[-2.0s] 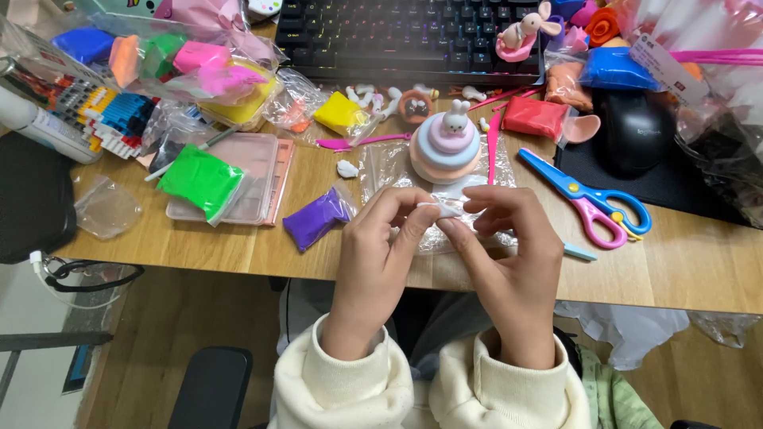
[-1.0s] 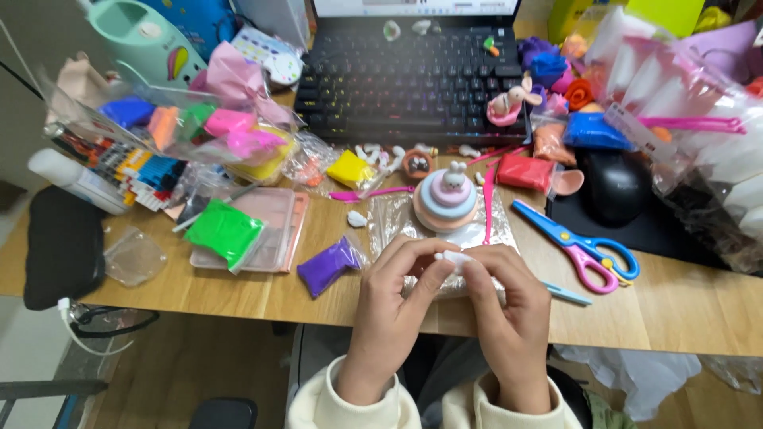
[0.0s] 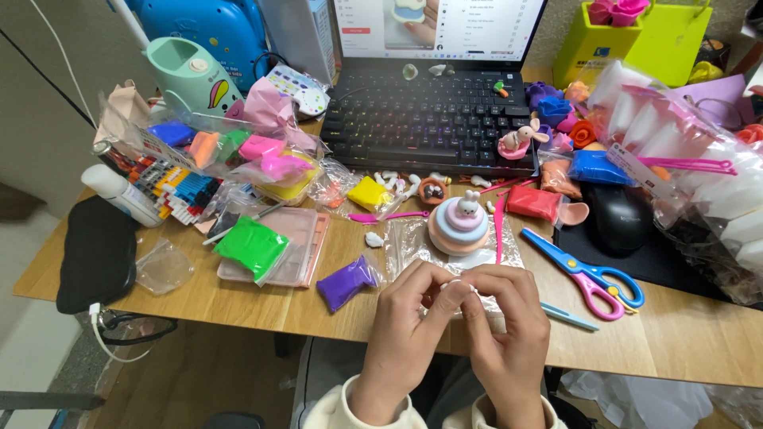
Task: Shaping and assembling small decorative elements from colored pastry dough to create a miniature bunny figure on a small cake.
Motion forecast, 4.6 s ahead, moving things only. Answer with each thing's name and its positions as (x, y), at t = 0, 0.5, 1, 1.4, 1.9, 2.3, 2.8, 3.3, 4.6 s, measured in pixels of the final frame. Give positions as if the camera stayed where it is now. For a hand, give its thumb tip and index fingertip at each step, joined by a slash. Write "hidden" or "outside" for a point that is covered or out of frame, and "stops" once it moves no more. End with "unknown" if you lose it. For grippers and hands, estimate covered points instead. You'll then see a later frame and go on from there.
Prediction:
small white dough piece: (458, 284) (474, 284) (455, 283) (473, 277) (475, 282) (463, 281) (476, 285) (457, 279) (466, 278)
left hand: (462, 282)/(454, 300) (463, 288)/(460, 301) (455, 283)/(445, 300) (462, 283)/(457, 284) (472, 289)/(476, 271) (459, 274)/(467, 264) (480, 291)/(485, 264) (448, 268)/(449, 284) (455, 277)/(459, 270)
right hand: (468, 289)/(461, 287) (484, 282)/(489, 263) (449, 307)/(453, 278) (476, 285)/(471, 281) (480, 285)/(471, 290) (469, 297)/(456, 280) (487, 280)/(471, 292) (465, 296)/(469, 286) (464, 289)/(463, 274)

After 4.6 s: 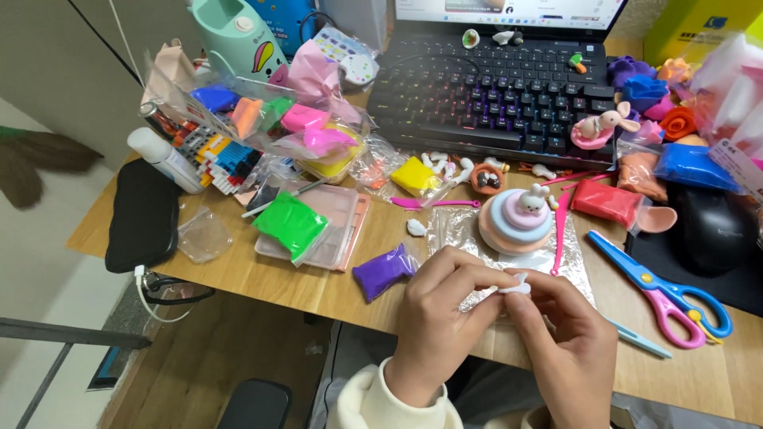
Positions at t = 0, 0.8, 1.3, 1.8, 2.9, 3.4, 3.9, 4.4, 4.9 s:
small white dough piece: (516, 286) (537, 290) (473, 261) (477, 253) (506, 285) (529, 308) (505, 281) (503, 288) (528, 294)
left hand: (506, 285)/(513, 279) (528, 300)/(545, 273) (486, 270)/(473, 267) (492, 265)/(473, 256) (482, 288)/(495, 266) (529, 324)/(532, 296) (500, 287)/(502, 275) (490, 279)/(489, 287) (525, 310)/(522, 280)
right hand: (512, 295)/(511, 278) (549, 291)/(526, 305) (622, 326)/(612, 292) (462, 397)/(483, 389) (495, 294)/(505, 271) (546, 295)/(530, 316) (510, 300)/(498, 281) (504, 297)/(509, 294) (549, 302)/(528, 314)

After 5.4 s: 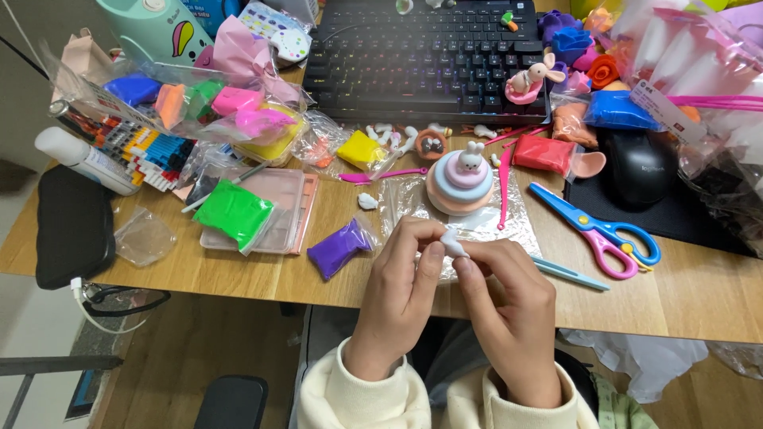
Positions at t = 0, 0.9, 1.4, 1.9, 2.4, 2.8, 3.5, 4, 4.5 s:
small white dough piece: (453, 243) (461, 257) (458, 257) (456, 254) (449, 257) (421, 238) (405, 231) (414, 241) (452, 246)
left hand: (436, 246)/(445, 240) (465, 267)/(466, 259) (450, 257)/(465, 256) (449, 255)/(455, 257) (439, 256)/(447, 259) (415, 241)/(428, 241) (422, 246)/(409, 244) (427, 243)/(418, 262) (418, 243)/(455, 248)
right hand: (464, 262)/(451, 249) (480, 259)/(476, 251) (468, 263)/(471, 244) (469, 254)/(472, 249) (503, 255)/(493, 258) (480, 263)/(494, 268) (507, 243)/(513, 228) (535, 230)/(538, 232) (438, 263)/(456, 219)

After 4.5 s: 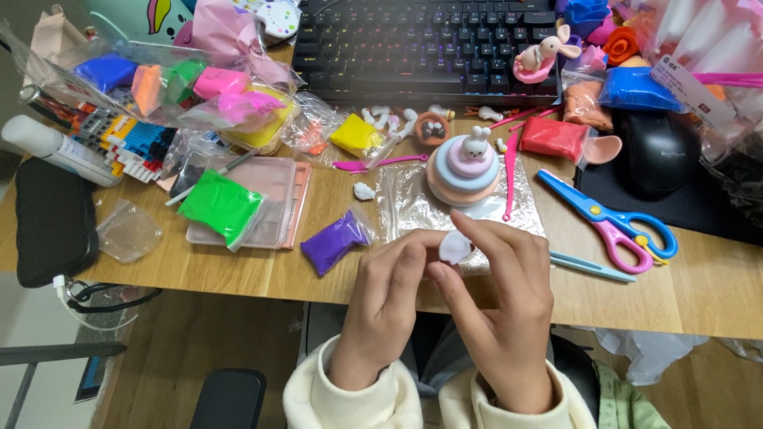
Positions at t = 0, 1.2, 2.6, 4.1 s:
left hand: (417, 245)/(457, 247) (433, 247)/(444, 251) (443, 256)/(449, 267) (438, 254)/(442, 266)
right hand: (439, 264)/(459, 216) (588, 254)/(557, 269) (462, 261)/(468, 256) (468, 253)/(468, 260)

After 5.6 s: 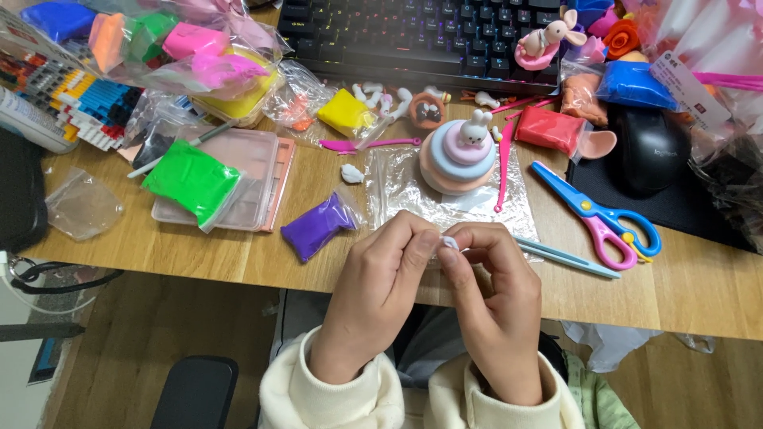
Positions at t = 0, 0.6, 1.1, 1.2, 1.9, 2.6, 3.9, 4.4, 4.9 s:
small white dough piece: (449, 243) (439, 243) (460, 247) (462, 244) (457, 231) (458, 251) (464, 251) (464, 249) (451, 240)
left hand: (431, 235)/(433, 250) (427, 230)/(413, 263) (449, 253)/(466, 228) (450, 250)/(463, 227) (442, 236)/(450, 221) (442, 244)/(441, 247) (454, 251)/(457, 273) (446, 239)/(454, 253) (454, 257)/(464, 231)
right hand: (450, 250)/(448, 250) (434, 258)/(443, 233) (472, 244)/(458, 248) (479, 240)/(463, 247) (458, 242)/(454, 229) (479, 252)/(457, 281) (486, 247)/(473, 265) (484, 258)/(463, 258) (462, 247)/(457, 243)

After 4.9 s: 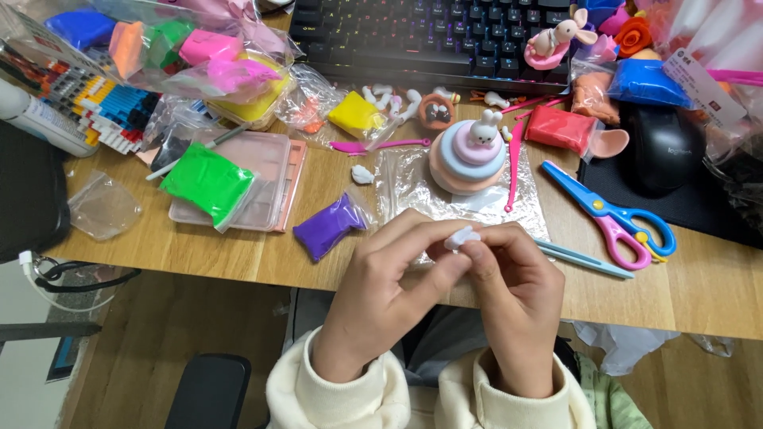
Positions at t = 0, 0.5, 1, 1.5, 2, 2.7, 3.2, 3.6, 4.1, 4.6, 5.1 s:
small white dough piece: (460, 238) (341, 215) (318, 234) (350, 244) (353, 247) (333, 219) (385, 222) (412, 234) (398, 227) (399, 228) (433, 239)
bag of purple dough: (330, 226) (347, 215) (347, 228) (372, 233) (370, 247) (340, 205) (321, 213) stops
left hand: (463, 255)/(473, 229) (362, 227)/(346, 210) (376, 243)/(324, 233) (378, 253)/(351, 243) (376, 266)/(361, 235) (358, 253)/(336, 220) (380, 237)/(392, 220) (411, 245)/(411, 238) (398, 239)/(411, 237) (397, 235)/(403, 254) (423, 242)/(416, 270)
right hand: (471, 246)/(466, 242) (403, 219)/(390, 198) (392, 228)/(377, 222) (400, 245)/(396, 239) (392, 255)/(393, 246) (462, 239)/(439, 227) (469, 234)/(456, 242) (458, 242)/(455, 241) (428, 252)/(417, 220) (472, 248)/(462, 210) (444, 247)/(441, 234)

